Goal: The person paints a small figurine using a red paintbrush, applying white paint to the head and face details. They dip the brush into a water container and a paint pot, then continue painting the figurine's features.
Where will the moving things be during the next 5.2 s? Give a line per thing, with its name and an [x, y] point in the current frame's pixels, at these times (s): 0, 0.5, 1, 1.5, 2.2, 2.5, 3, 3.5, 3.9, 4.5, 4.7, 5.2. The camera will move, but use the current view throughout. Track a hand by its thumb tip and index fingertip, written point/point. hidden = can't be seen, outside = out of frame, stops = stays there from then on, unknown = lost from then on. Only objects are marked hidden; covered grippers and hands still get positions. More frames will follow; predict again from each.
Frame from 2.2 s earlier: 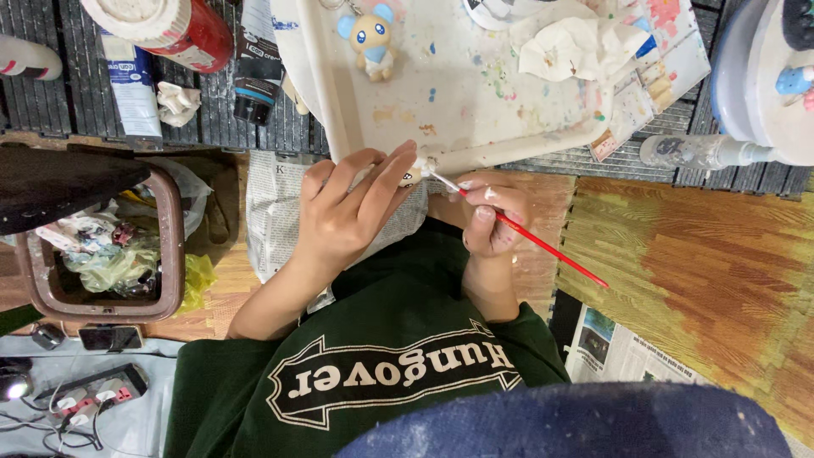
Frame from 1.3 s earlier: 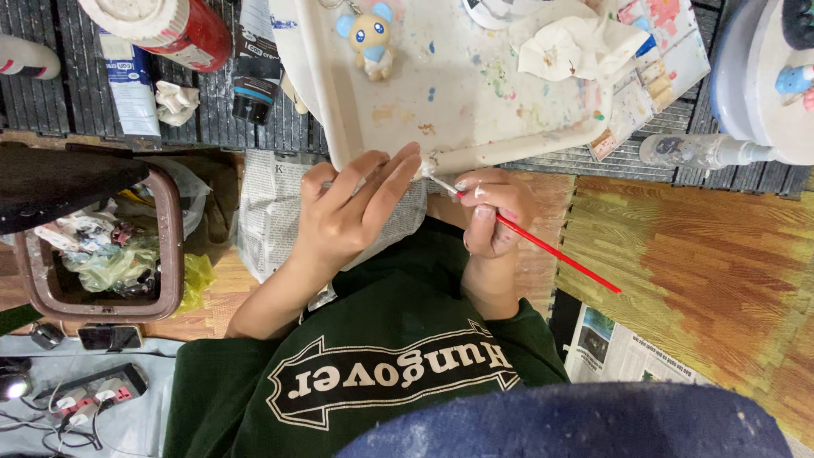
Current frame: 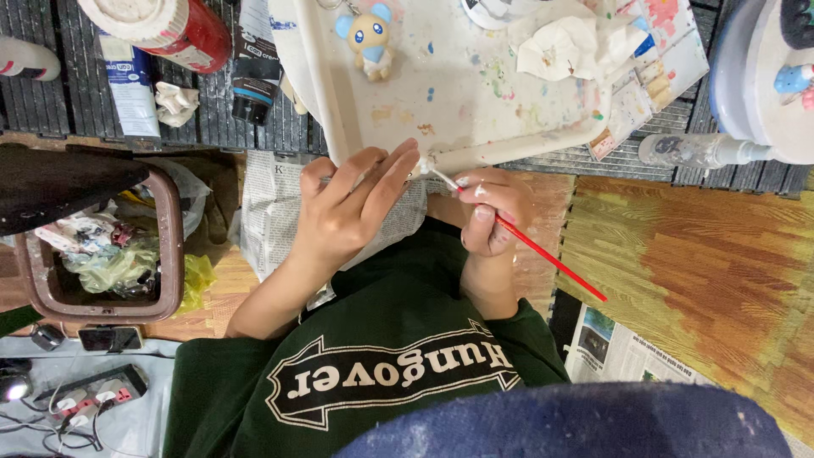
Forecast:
red paintbrush: [516, 233] [515, 234] [562, 238] [681, 235] [673, 181] [661, 177] [664, 179] [498, 219] [494, 223] [487, 225] [489, 228] [494, 231]
left hand: [398, 171]/[403, 147] [403, 174]/[403, 145] [413, 176]/[405, 138] [417, 186]/[390, 132] [416, 185]/[381, 140] [416, 183]/[381, 140] [422, 184]/[391, 137] [420, 185]/[380, 126] [419, 182]/[377, 128] [414, 181]/[375, 129] [416, 181]/[375, 129] [412, 174]/[390, 141]
right hand: [482, 199]/[474, 188] [483, 201]/[469, 192] [542, 213]/[530, 197] [673, 206]/[675, 205] [670, 159]/[662, 159] [659, 156]/[651, 154] [658, 156]/[649, 153] [466, 192]/[476, 182] [459, 194]/[477, 185] [454, 197]/[463, 192] [456, 198]/[466, 192] [462, 200]/[474, 194]

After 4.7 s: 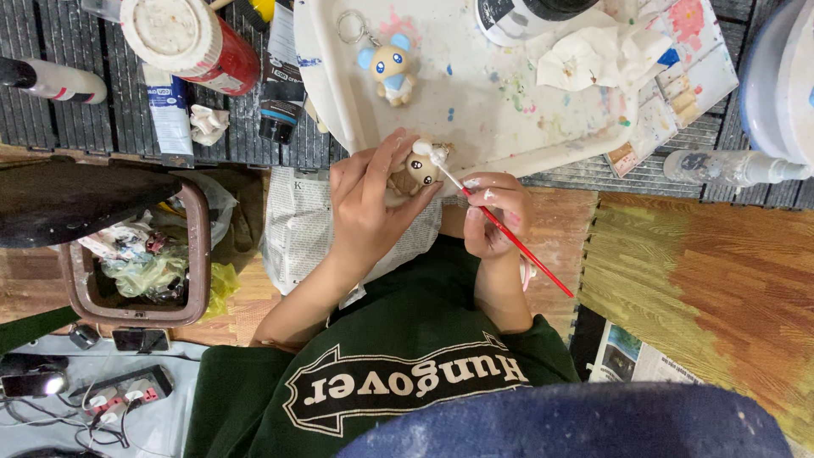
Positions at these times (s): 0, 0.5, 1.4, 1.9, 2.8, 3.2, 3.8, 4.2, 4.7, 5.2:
left hand: [434, 183]/[396, 134] [429, 177]/[410, 145] stops

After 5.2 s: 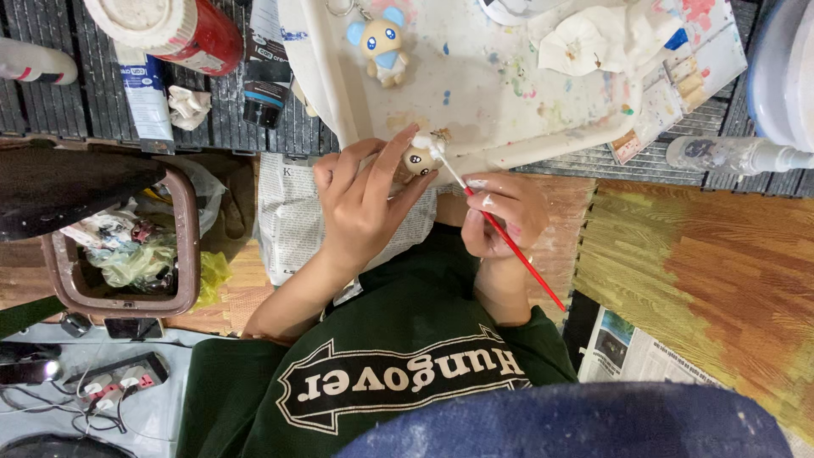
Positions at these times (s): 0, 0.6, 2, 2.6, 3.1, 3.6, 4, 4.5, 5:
red paintbrush: [501, 232] [504, 234] [486, 180] [497, 161] [483, 156] [504, 171] [560, 189] [561, 153] [553, 157]
tan figurine keychain with white hair: [420, 155] [420, 155] [414, 170] [405, 153] [401, 131] [406, 128] [423, 118] [407, 90] [406, 91]
left hand: [428, 170]/[406, 129] [428, 170]/[408, 129] [431, 197]/[388, 138] [408, 172]/[375, 112] [415, 155]/[398, 90] [425, 145]/[397, 81] [438, 140]/[410, 69] [430, 112]/[372, 26] [430, 112]/[364, 15]
right hand: [473, 198]/[479, 193] [472, 195]/[477, 192] [438, 169]/[468, 164] [456, 134]/[488, 142] [461, 116]/[483, 125] [510, 121]/[507, 113] [544, 134]/[536, 103] [525, 115]/[540, 110] [525, 114]/[528, 96]

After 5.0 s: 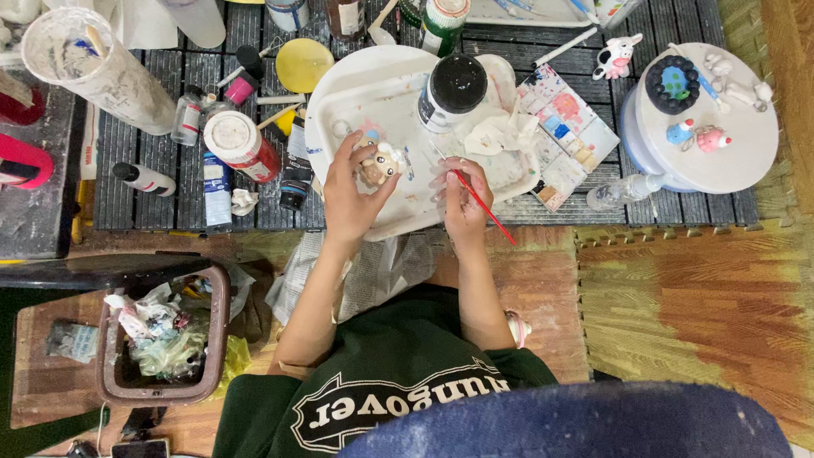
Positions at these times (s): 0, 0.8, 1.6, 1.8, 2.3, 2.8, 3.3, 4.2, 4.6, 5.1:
red paintbrush: [474, 195] [477, 196] [458, 203] [452, 207] stops
left hand: [396, 176]/[356, 131] [395, 176]/[358, 137] [393, 184]/[373, 142] stops
right hand: [451, 173]/[450, 164] [450, 179]/[456, 174] [435, 184]/[437, 176] [429, 187]/[431, 181] [428, 191]/[430, 185] stops

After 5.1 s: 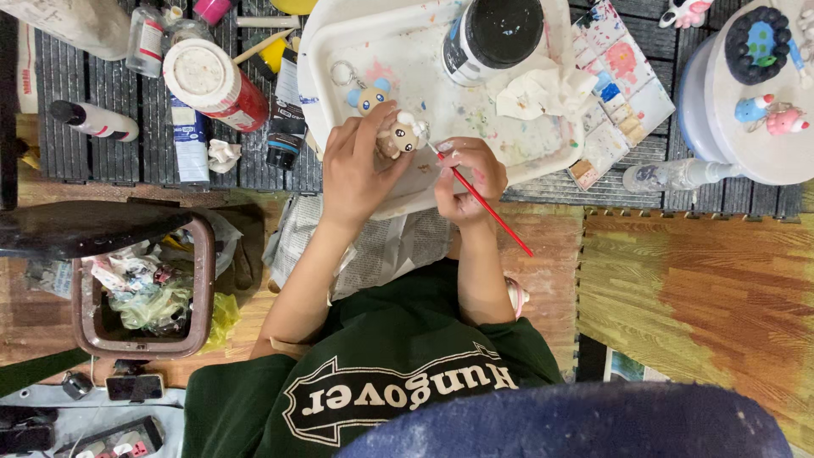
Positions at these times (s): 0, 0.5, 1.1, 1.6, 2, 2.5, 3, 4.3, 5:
red paintbrush: [478, 197] [480, 198] [492, 192] [453, 167] [453, 162] [450, 169] [506, 141] [556, 157] outside
tan figurine keychain with white hair: [401, 135] [400, 135] [400, 136] [402, 131] [403, 133] [407, 135] [413, 148] [419, 133] [419, 133]
left hand: [407, 152]/[390, 102] [409, 152]/[390, 102] [412, 151]/[390, 102] [413, 150]/[386, 99] [415, 152]/[390, 99] [418, 153]/[396, 104] [417, 168]/[413, 116] [274, 137]/[265, 127] [247, 14]/outside
right hand: [449, 166]/[450, 160] [453, 168]/[455, 160] [471, 156]/[477, 150] [427, 148]/[443, 142] [430, 148]/[445, 139] [433, 137]/[451, 135] [479, 116]/[499, 116] [551, 89]/[568, 94] outside

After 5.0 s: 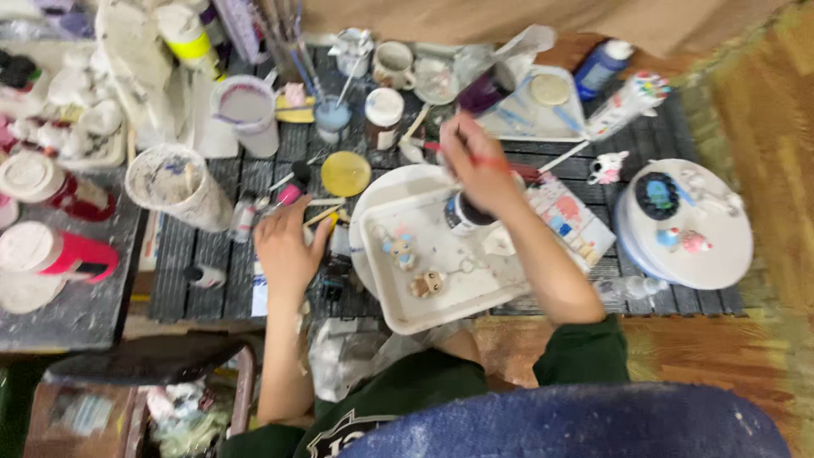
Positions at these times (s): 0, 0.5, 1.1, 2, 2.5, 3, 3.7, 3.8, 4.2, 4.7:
red paintbrush: [473, 158] [363, 86] [340, 82] [331, 80] [339, 86] [347, 85] [353, 85] [349, 83] stops
small pink paint pot with black lid: [291, 192] [291, 192] [291, 192] [291, 192] [291, 192] [291, 192] [282, 176] [277, 173] [297, 157] [326, 160]
left hand: [329, 221]/[307, 198] [330, 208]/[302, 192] [333, 211]/[304, 193] [325, 219]/[298, 203] [319, 229]/[273, 197] [267, 220]/[267, 209] [291, 183]/[280, 167] [285, 179]/[276, 165] [302, 169]/[283, 145] [332, 175]/[296, 140]
right hand: [442, 135]/[443, 146] [343, 91]/[349, 89] [336, 84]/[343, 86] [326, 88]/[334, 91] [333, 95]/[338, 104] [339, 86]/[347, 89] [348, 87]/[349, 96] [345, 88]/[349, 94] [337, 88]/[342, 95] [338, 89]/[343, 93]

